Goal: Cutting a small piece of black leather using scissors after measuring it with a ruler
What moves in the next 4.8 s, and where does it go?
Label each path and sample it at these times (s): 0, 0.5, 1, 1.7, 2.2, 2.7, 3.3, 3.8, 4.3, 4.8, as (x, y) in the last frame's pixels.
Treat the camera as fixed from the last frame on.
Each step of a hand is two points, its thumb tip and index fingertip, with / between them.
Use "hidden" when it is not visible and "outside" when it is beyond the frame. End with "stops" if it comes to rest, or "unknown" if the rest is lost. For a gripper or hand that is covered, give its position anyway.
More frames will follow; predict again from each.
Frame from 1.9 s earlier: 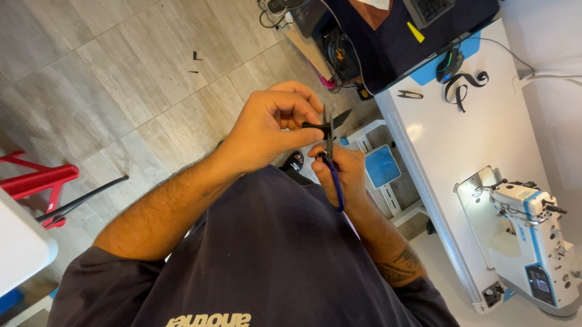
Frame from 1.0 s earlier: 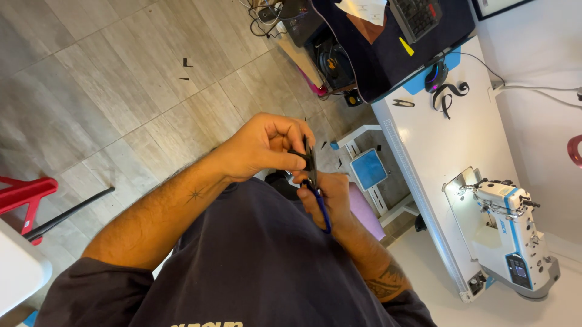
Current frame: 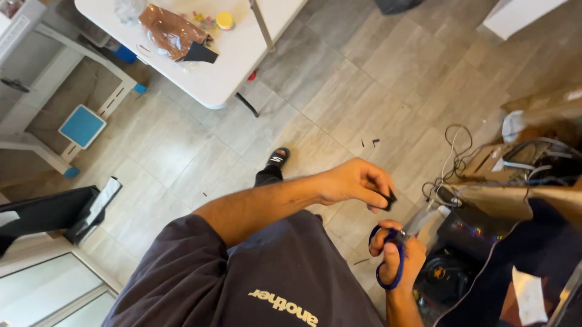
blue-handled scissors: (401, 237) (311, 87) (289, 61) (299, 0) outside outside stops
small black leather strip: (388, 199) (234, 67) (227, 54) (207, 70) (219, 72) (213, 73) stops
tapered black leather piece: (200, 54) (200, 54) (200, 54) (200, 54) (200, 54) (200, 54) (200, 54) (212, 56) outside (267, 31)
steel ruler: (260, 20) (260, 20) (260, 20) (260, 20) (260, 20) (260, 20) (264, 9) outside outside (297, 35)
left hand: (385, 204)/(386, 199) (242, 76)/(239, 76) (230, 67)/(230, 63) (207, 79)/(207, 77) (224, 86)/(218, 88) (215, 87)/(207, 86) (206, 72)/(198, 66) (208, 64)/(203, 60) outside/(260, 3) (267, 63)/(263, 35)
right hand: (389, 242)/(378, 227) (317, 107)/(313, 110) (288, 86)/(295, 81) (302, 16)/(306, 5) (297, 13)/(304, 1) (293, 10)/(298, 3) (272, 51)/(282, 45) (281, 20)/(283, 25) (333, 23)/(322, 32) (315, 73)/(315, 79)

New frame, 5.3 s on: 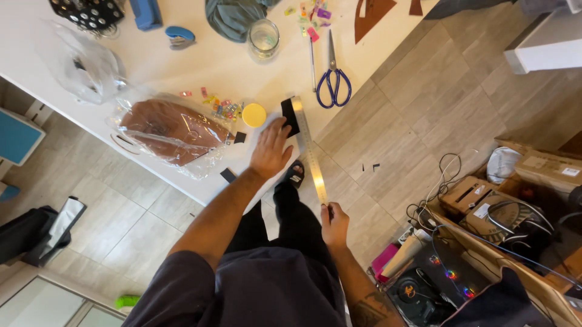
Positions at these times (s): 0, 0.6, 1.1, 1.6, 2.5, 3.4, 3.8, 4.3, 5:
thin silver marking pen: (312, 64) (312, 64) (312, 64) (312, 64) (317, 51) (320, 150) (321, 151) (319, 151) (313, 140)
right hand: (323, 205)/(325, 206) (322, 201)/(324, 203) (320, 202)/(321, 204) (316, 202)/(317, 204) (315, 77)/(311, 64) (319, 146)/(311, 141) (318, 145)/(312, 139) (316, 145)/(311, 141) (310, 135)/(306, 130)

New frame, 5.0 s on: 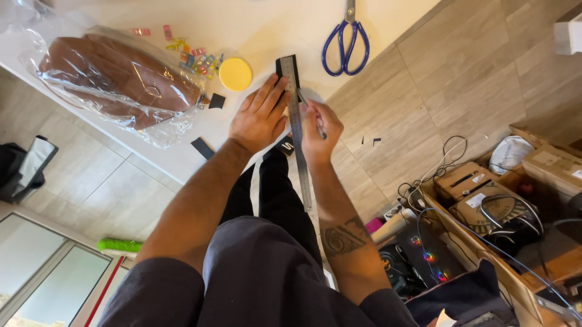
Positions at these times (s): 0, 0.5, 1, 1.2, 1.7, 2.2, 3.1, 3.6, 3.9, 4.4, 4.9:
steel ruler: (297, 134) (297, 134) (296, 122) (295, 122) (295, 112) (295, 110) (300, 126) (303, 135) (302, 124) (304, 132) (306, 140)
thin silver marking pen: (312, 114) (326, 118) (291, 140) (290, 141) (285, 129) (282, 129) (264, 103) (288, 150) (283, 139) (265, 104) (307, 128)
left hand: (290, 113)/(290, 91) (289, 115)/(289, 93) (276, 107)/(287, 83) (273, 103)/(286, 82) (275, 103)/(289, 83) (271, 96)/(301, 65) (290, 74)/(319, 47) (281, 84)/(297, 63) (275, 76)/(299, 56) (281, 76)/(304, 54) (273, 96)/(283, 85)
right hand: (308, 107)/(304, 101) (329, 114)/(325, 105) (286, 134)/(288, 125) (286, 134)/(287, 125) (280, 122)/(284, 112) (282, 121)/(284, 112) (274, 88)/(273, 87) (290, 150)/(290, 141) (288, 134)/(288, 125) (275, 95)/(274, 97) (312, 125)/(310, 118)

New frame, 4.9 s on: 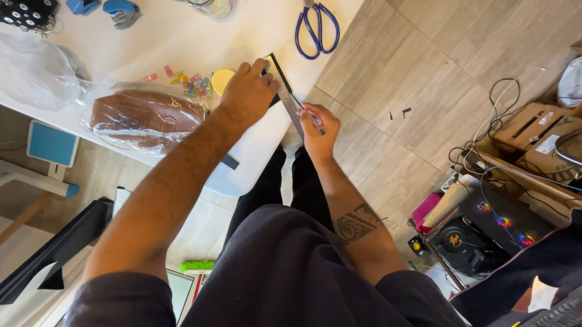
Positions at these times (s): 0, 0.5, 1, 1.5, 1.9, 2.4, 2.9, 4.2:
blue-handled scissors: (311, 7) (311, 7) (311, 7) (311, 7) (311, 7) (311, 7) (311, 7) outside
tapered black leather piece: (276, 78) (276, 78) (276, 78) (276, 78) (276, 78) (278, 95) (266, 124) (452, 310)
steel ruler: (296, 120) (296, 120) (296, 120) (296, 120) (296, 120) (296, 79) (275, 79) (257, 69)
thin silver marking pen: (308, 115) (306, 113) (295, 95) (294, 63) (236, 22) stops
left hand: (266, 95)/(272, 83) (264, 95)/(269, 90) (266, 98)/(271, 93) (270, 100)/(273, 94) (272, 99)/(273, 103) (272, 109)/(274, 106) (265, 141)/(254, 126) outside
right hand: (305, 110)/(301, 104) (300, 109)/(299, 102) (284, 91)/(285, 84) (287, 62)/(285, 52) (316, 105)/(331, 93) (318, 121)/(321, 128) (290, 105)/(290, 91) outside/(410, 289)

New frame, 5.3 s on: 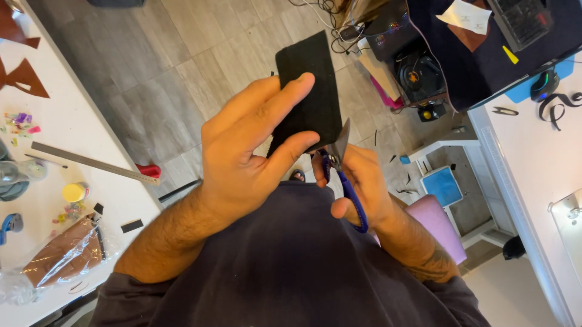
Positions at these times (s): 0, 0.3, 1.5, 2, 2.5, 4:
blue-handled scissors: (336, 163) (317, 150) (296, 148) (303, 148) stops
tapered black leather piece: (309, 93) (290, 79) (265, 80) (270, 80) (270, 76) (274, 93)
left hand: (318, 129)/(302, 79) (306, 115)/(288, 64) (289, 118)/(269, 68) (292, 120)/(274, 69) (289, 116)/(274, 66) (292, 134)/(276, 85)
right hand: (344, 209)/(320, 180) (328, 200)/(309, 168) (305, 197)/(300, 172) (299, 171)/(304, 175) (301, 169)/(297, 156) (295, 169)/(298, 173)

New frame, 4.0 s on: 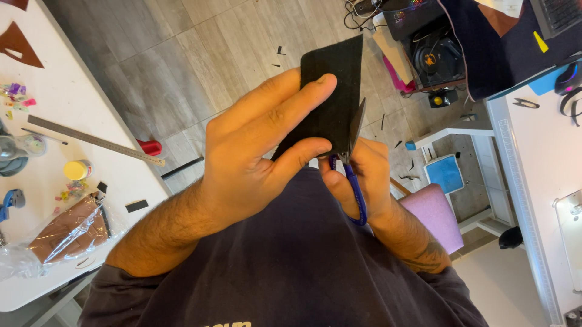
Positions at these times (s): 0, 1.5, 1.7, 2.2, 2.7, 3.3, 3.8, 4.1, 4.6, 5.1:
blue-handled scissors: (347, 158) (351, 155) (351, 155) (351, 154) (356, 148) (357, 149) (359, 148) (381, 128) (339, 154) (375, 135)
tapered black leather piece: (328, 100) (332, 106) (333, 108) (335, 109) (339, 121) (340, 128) (339, 142) (318, 149) (296, 154) (327, 102)
left hand: (332, 138)/(321, 83) (330, 139)/(326, 90) (331, 141)/(329, 92) (329, 141)/(328, 94) (333, 149)/(334, 101) (334, 157)/(339, 108) (334, 171)/(340, 123) (307, 162)/(329, 116) (297, 154)/(305, 77) (320, 130)/(317, 96)
right hand: (329, 173)/(325, 173) (329, 166)/(329, 162) (331, 164)/(330, 167) (330, 159)/(330, 172) (321, 152)/(331, 158) (328, 167)/(337, 177) (340, 159)/(349, 168) (365, 151)/(348, 114) (312, 173)/(312, 147) (330, 146)/(344, 117)

